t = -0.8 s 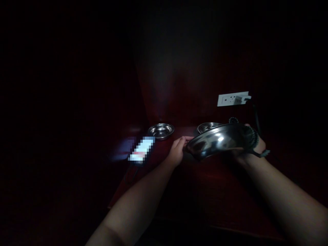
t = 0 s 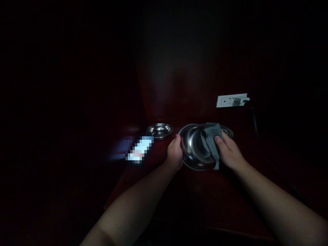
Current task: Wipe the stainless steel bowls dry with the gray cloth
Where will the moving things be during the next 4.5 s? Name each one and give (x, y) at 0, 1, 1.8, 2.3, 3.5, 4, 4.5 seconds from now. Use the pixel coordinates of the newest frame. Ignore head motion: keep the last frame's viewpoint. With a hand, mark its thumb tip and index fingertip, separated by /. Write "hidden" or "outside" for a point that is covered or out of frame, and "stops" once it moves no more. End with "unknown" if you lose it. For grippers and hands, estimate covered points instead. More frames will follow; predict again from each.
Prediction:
left hand: (178, 134)/(184, 138) (185, 134)/(189, 140) (183, 134)/(188, 137) (181, 133)/(187, 137) (182, 133)/(187, 136) (179, 131)/(191, 134) (186, 138)/(189, 135)
right hand: (216, 136)/(209, 132) (209, 141)/(206, 136) (210, 138)/(209, 133) (209, 139)/(207, 132) (207, 140)/(206, 133) (208, 138)/(209, 130) (212, 136)/(213, 129)

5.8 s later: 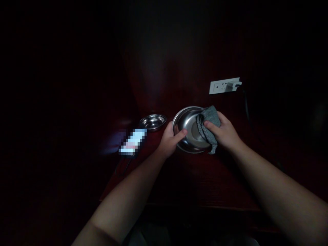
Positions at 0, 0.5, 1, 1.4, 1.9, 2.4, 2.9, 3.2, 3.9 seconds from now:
left hand: (187, 131)/(184, 122) (188, 130)/(185, 122) (174, 121)/(181, 122) (188, 133)/(184, 122) (189, 132)/(184, 121) (189, 133)/(184, 121) (190, 132)/(183, 121) (189, 131)/(181, 121) (187, 127)/(184, 122)
right hand: (204, 123)/(206, 114) (202, 126)/(201, 117) (205, 121)/(204, 116) (215, 115)/(206, 114) (208, 118)/(205, 114) stops

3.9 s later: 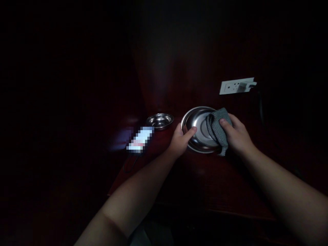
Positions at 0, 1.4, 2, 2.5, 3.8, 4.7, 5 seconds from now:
left hand: (196, 127)/(192, 122) (198, 129)/(194, 121) (193, 129)/(193, 125) (201, 134)/(194, 120) (196, 132)/(191, 121) stops
right hand: (220, 119)/(218, 114) (215, 122)/(218, 113) (220, 119)/(221, 113) (215, 122)/(217, 113) stops

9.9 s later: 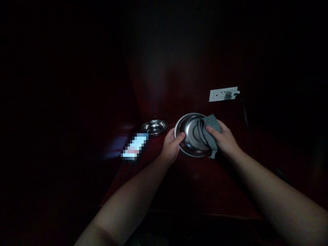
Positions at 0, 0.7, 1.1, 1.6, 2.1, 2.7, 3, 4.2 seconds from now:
left hand: (185, 133)/(182, 128) (194, 141)/(184, 129) (193, 141)/(184, 127) (191, 140)/(183, 127) (190, 140)/(184, 128) (186, 135)/(182, 129) (196, 148)/(192, 131) (188, 138)/(184, 129)
right hand: (205, 127)/(207, 121) (206, 127)/(207, 122) (206, 127)/(207, 122) (204, 129)/(205, 121) (204, 130)/(204, 122) (207, 127)/(210, 119) (212, 123)/(212, 119) (211, 123)/(207, 121)

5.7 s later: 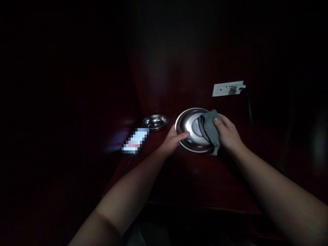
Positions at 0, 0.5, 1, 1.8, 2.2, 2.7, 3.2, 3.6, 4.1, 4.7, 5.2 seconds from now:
left hand: (191, 134)/(187, 124) (190, 134)/(185, 123) (194, 139)/(187, 124) (182, 130)/(184, 127) (191, 135)/(186, 125) (186, 132)/(184, 125) (187, 133)/(186, 126) (188, 132)/(185, 124) (185, 130)/(184, 125) (189, 136)/(186, 127) (190, 136)/(186, 126)
right hand: (214, 119)/(211, 114) (214, 118)/(210, 116) (216, 118)/(212, 117) (217, 118)/(215, 118) (212, 119)/(209, 118) (209, 120)/(207, 118) (215, 118)/(213, 117) (211, 119)/(209, 117) (208, 121)/(206, 118) (206, 122)/(211, 117) (211, 120)/(212, 116)

